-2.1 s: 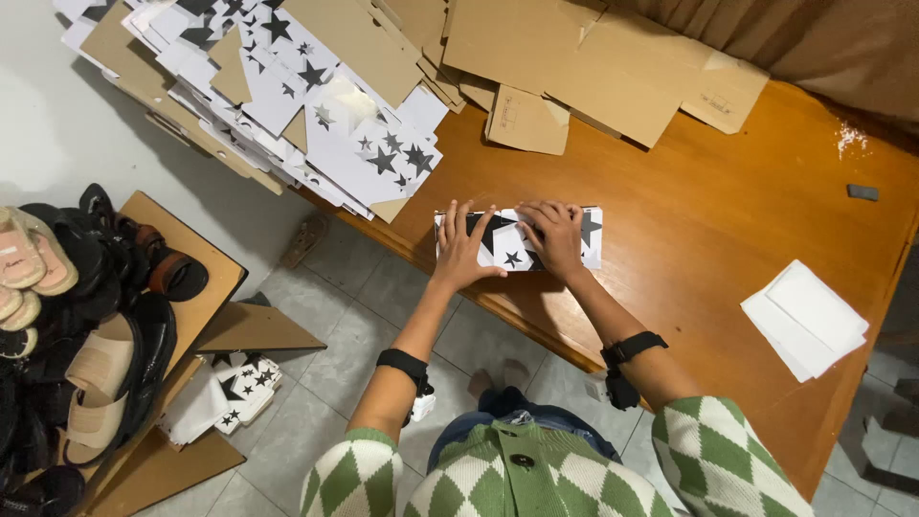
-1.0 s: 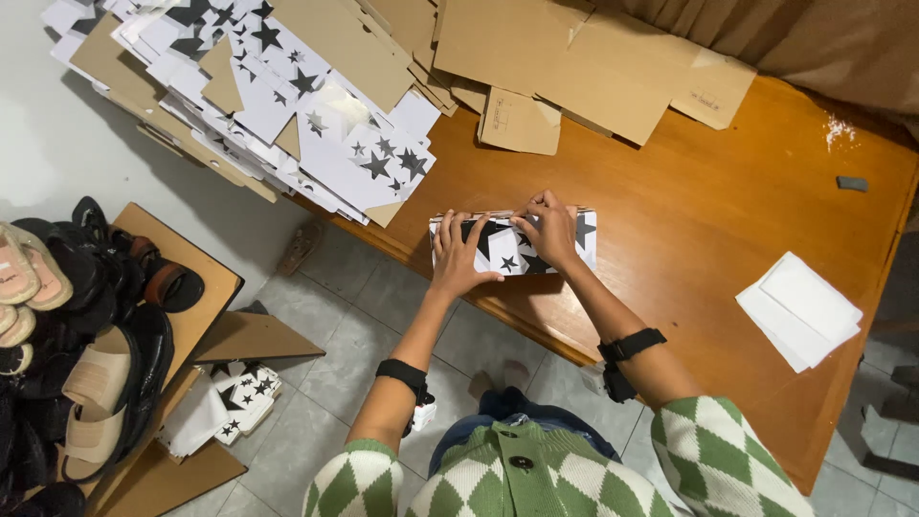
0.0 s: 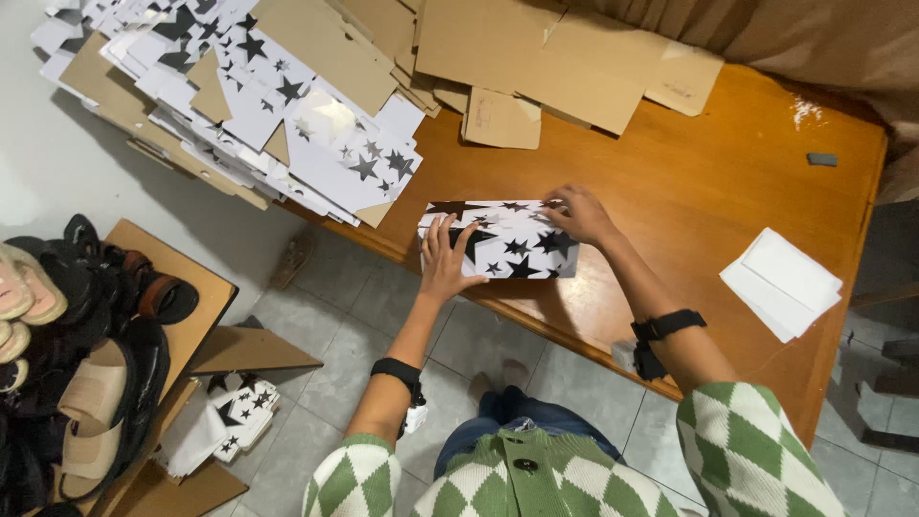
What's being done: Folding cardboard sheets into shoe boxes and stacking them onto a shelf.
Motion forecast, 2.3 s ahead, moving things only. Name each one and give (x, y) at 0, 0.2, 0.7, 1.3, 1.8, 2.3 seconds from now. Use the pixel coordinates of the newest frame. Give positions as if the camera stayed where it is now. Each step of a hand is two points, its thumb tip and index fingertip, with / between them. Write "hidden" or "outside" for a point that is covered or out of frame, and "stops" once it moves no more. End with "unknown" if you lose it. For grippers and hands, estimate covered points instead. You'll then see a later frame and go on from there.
white shoe box with black stars: (500, 240) (491, 230) (513, 225) (513, 225) (451, 294) outside
left hand: (489, 283)/(475, 226) (476, 268)/(458, 224) (509, 267)/(463, 240) (540, 313)/(477, 282) (495, 345)/(425, 331) outside
right hand: (544, 212)/(549, 201) (588, 228)/(586, 216) (587, 224)/(586, 190) (583, 241)/(557, 191) (514, 317)/(480, 268) (314, 477)/(244, 440)

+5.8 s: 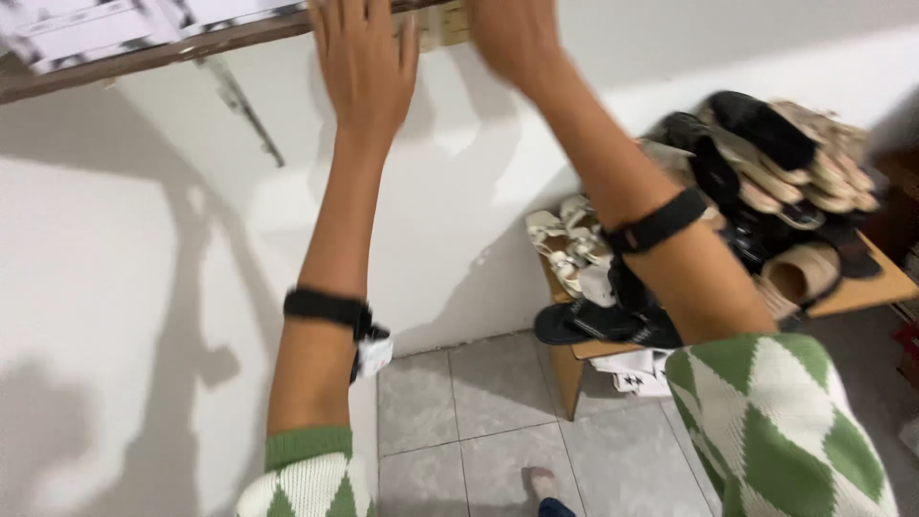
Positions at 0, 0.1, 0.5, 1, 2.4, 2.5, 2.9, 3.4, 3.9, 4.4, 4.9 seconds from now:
left hand: (426, 45)/outside (460, 96)/(436, 37) (543, 338)/(546, 327) (597, 499)/(601, 487) outside outside outside outside outside outside outside

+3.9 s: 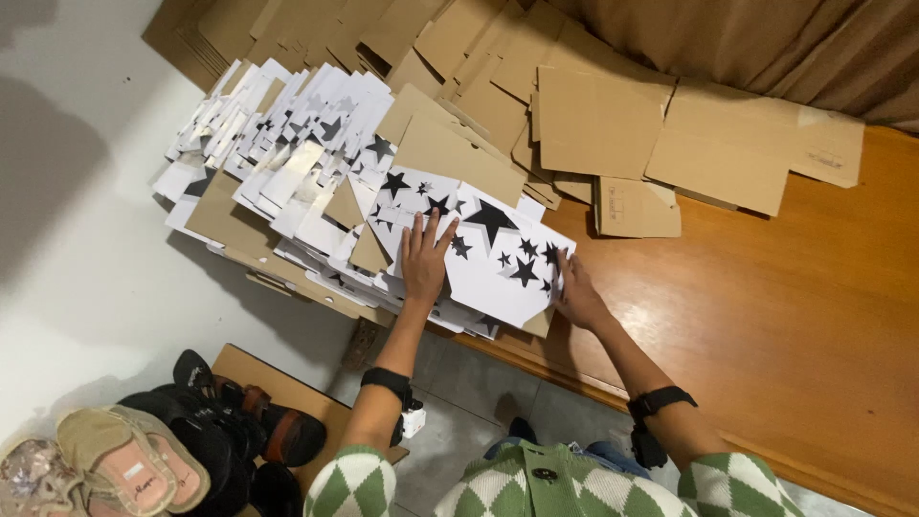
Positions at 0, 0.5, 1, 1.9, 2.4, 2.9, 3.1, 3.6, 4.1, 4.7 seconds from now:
star-patterned foldable cardboard shoe box: (467, 230) (775, 333) outside outside outside outside outside outside outside outside
left hand: (431, 245)/(457, 218) (535, 299)/(554, 262) (674, 348)/(676, 318) (670, 312)/(673, 310) (669, 364)/(637, 336) (669, 351)/(645, 331) (666, 337)/(644, 329) (653, 366)/(626, 346) (642, 344)/(618, 333) (661, 343)/(635, 322)
right hand: (554, 301)/(562, 250) (666, 346)/(700, 278) (867, 415)/(900, 321) (869, 321)/(857, 298) (904, 369)/(888, 327) (894, 339)/(870, 307) (855, 324)/(832, 302) (860, 368)/(851, 330) (889, 388)/(877, 332) outside/(897, 348)

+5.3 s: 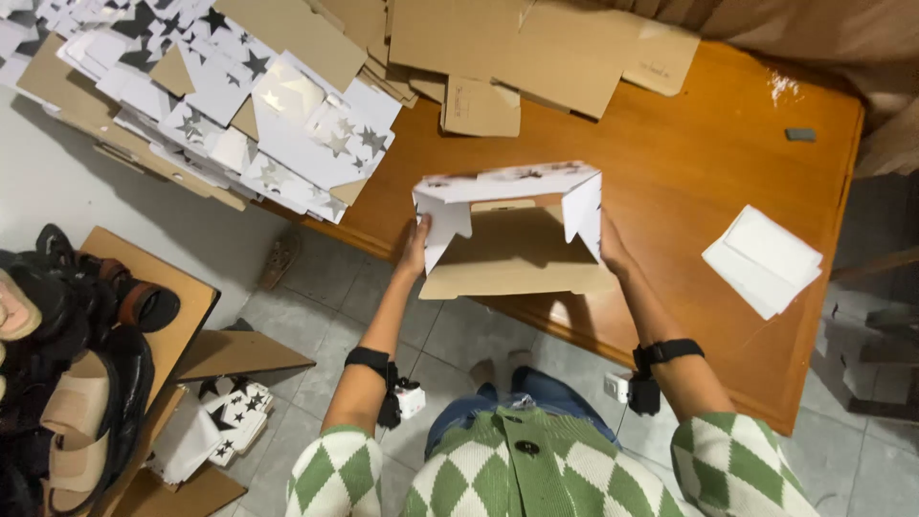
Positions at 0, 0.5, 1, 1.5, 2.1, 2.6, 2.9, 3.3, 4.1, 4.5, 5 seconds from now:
star-patterned foldable cardboard shoe box: (511, 230) (520, 227) (521, 211) (489, 194) (479, 187) (487, 186) (493, 185) (491, 183) (489, 182) (491, 181) (492, 171)
left hand: (423, 219)/(423, 211) (452, 222)/(441, 234) (480, 228)/(440, 191) (417, 227)/(420, 226) (413, 221)/(411, 217) (411, 218)/(416, 220) (427, 221)/(413, 195) (435, 227)/(432, 196) (452, 216)/(437, 190) (452, 218)/(443, 191) (477, 201)/(461, 169)
right hand: (601, 204)/(581, 204) (593, 202)/(587, 215) (568, 208)/(583, 164) (563, 159)/(562, 154) (528, 195)/(538, 184) (512, 174)/(522, 170) (511, 174)/(521, 171) (510, 180)/(504, 156) (505, 199)/(504, 181) (502, 197)/(501, 181) (544, 104)/(539, 92)

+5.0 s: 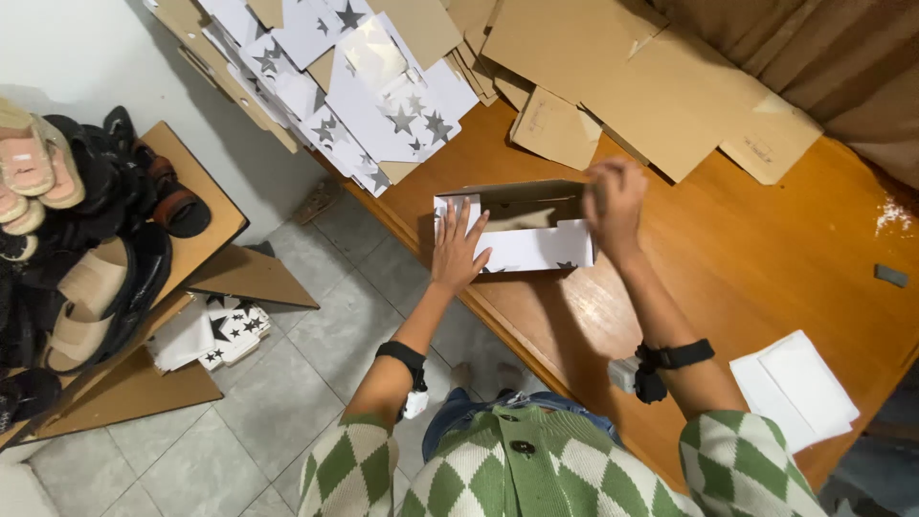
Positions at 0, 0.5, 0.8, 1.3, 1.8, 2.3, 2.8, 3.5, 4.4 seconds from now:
star-patterned foldable cardboard shoe box: (514, 228) (506, 225) (506, 226) (507, 228) (505, 231) (503, 230) (502, 228) (483, 226) (480, 233)
left hand: (491, 247)/(487, 212) (511, 265)/(496, 236) (511, 263)/(494, 236) (486, 252)/(452, 207) (470, 263)/(465, 229) (468, 255)/(464, 231) (412, 216)/(408, 208) (434, 264)/(407, 220) (423, 278)/(414, 270)
right hand: (589, 186)/(588, 174) (550, 236)/(544, 217) (542, 234)/(538, 219) (582, 194)/(581, 166) (554, 248)/(543, 230) (541, 249)/(538, 230) (587, 188)/(577, 193) (546, 256)/(551, 209) (547, 251)/(554, 224)

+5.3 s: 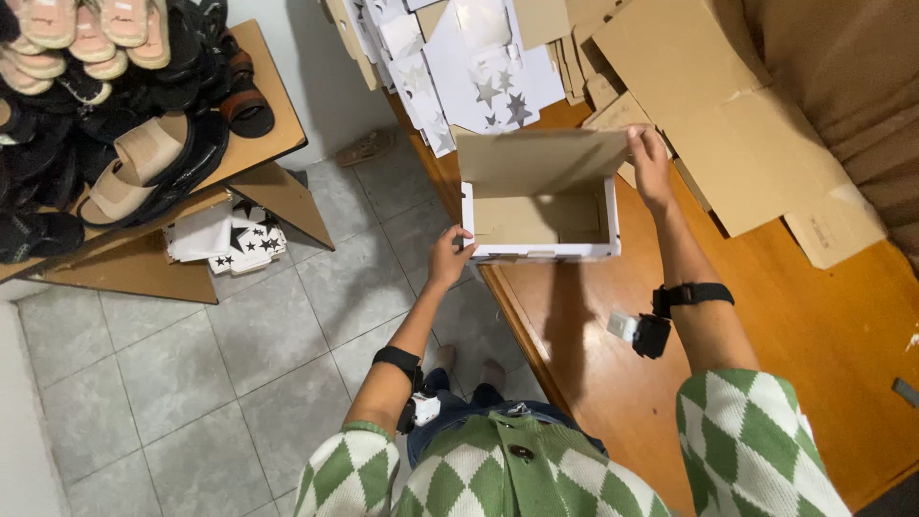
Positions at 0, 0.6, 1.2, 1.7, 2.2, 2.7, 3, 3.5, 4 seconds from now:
left hand: (475, 244)/(469, 237) (502, 249)/(461, 197) (512, 243)/(489, 204) (512, 246)/(489, 203) (531, 252)/(535, 207) stops
right hand: (633, 133)/(627, 131) (595, 254)/(615, 216) (575, 244)/(601, 220) (576, 248)/(592, 228) (565, 247)/(561, 227) (563, 249)/(553, 230) (551, 254)/(543, 242) (549, 254)/(544, 245) (550, 251)/(551, 246)

